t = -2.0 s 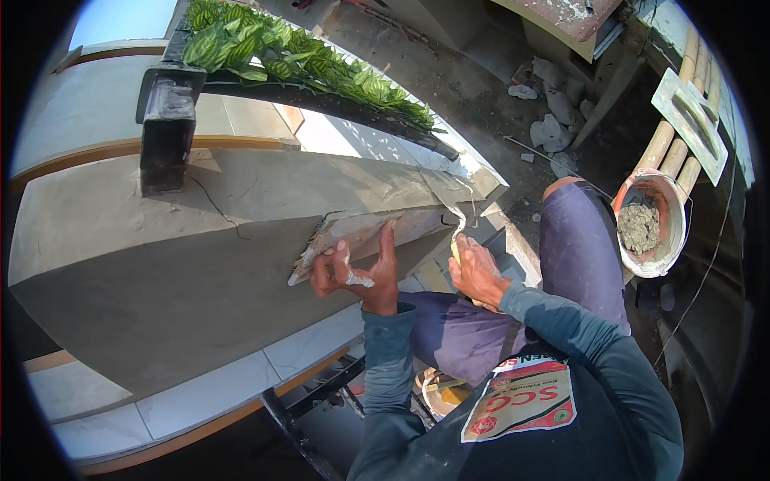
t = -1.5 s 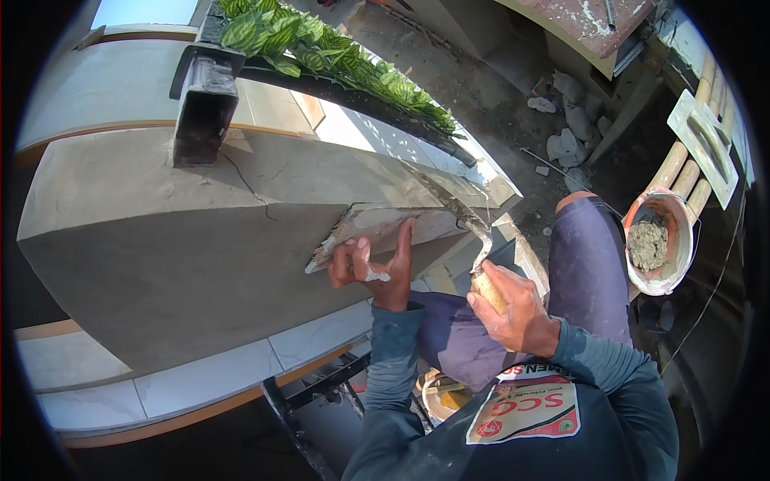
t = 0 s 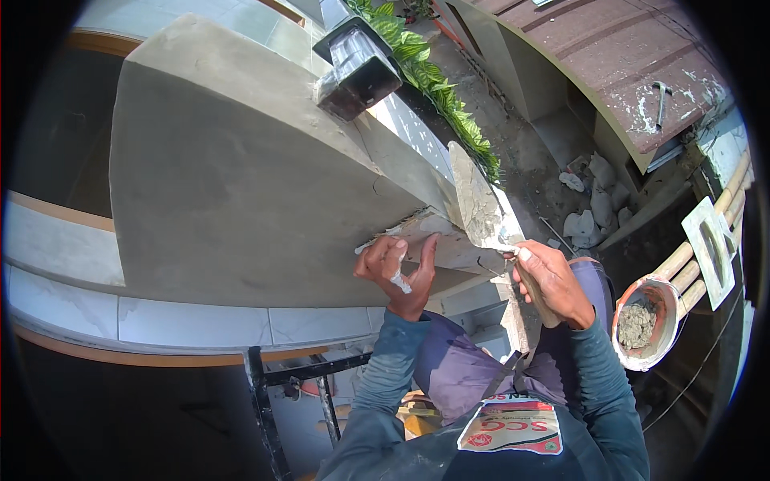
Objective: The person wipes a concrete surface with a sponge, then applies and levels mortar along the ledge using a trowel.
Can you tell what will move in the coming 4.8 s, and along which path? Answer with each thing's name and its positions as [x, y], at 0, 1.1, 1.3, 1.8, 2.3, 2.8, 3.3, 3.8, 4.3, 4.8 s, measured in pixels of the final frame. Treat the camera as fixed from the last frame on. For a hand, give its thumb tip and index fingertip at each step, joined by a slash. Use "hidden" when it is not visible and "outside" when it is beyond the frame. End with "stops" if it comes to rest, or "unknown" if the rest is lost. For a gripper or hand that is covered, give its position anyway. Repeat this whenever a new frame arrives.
metal trowel with wooden handle: [496, 240] [535, 234] [540, 219] [525, 243] [525, 258] [523, 266] [514, 264] [524, 261] [522, 261] [509, 272]
bent metal wire clamp: [511, 257] [511, 257] [511, 257] [511, 257] [511, 257] [504, 260] [466, 241] [458, 246] stops
left hand: [433, 237]/[404, 242] [437, 242]/[399, 245] [444, 241]/[415, 251] [440, 238]/[409, 243] [434, 249]/[406, 262] [494, 272]/[484, 275] [472, 273]/[480, 272] [463, 261]/[470, 267] stops
right hand: [523, 250]/[508, 258] [564, 223]/[555, 255] [565, 210]/[560, 236] [537, 237]/[535, 253] [546, 251]/[545, 274] [533, 264]/[530, 276] [521, 261]/[525, 272] [531, 257]/[534, 270] [531, 257]/[534, 271] [521, 266]/[528, 281]

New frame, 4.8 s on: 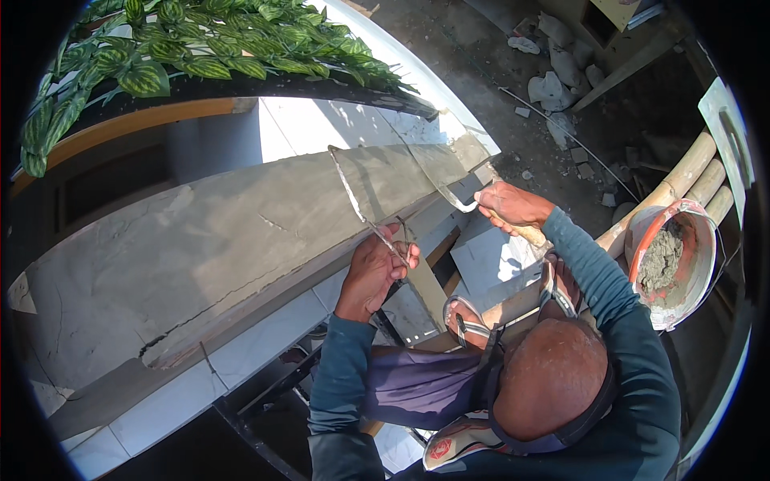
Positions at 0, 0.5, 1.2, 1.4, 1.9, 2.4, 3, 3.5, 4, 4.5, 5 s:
metal trowel with wooden handle: [462, 207] [450, 195] [466, 198] [450, 205] [505, 231] [448, 204] [496, 209] [479, 242] [465, 226] [464, 189] [482, 174]
bent metal wire clamp: [362, 216] [359, 215] [362, 211] [358, 213] [361, 209] [369, 204] [375, 203] [371, 205] [368, 208] [366, 210] [356, 217]
right hand: [478, 194]/[494, 214] [463, 186]/[479, 207] [487, 192]/[496, 216] [468, 203]/[470, 221] [510, 241]/[514, 251] [427, 255]/[426, 234] [508, 233]/[509, 229] [509, 220]/[505, 251] [496, 205]/[498, 233] [492, 185]/[493, 210] [495, 165]/[493, 182]

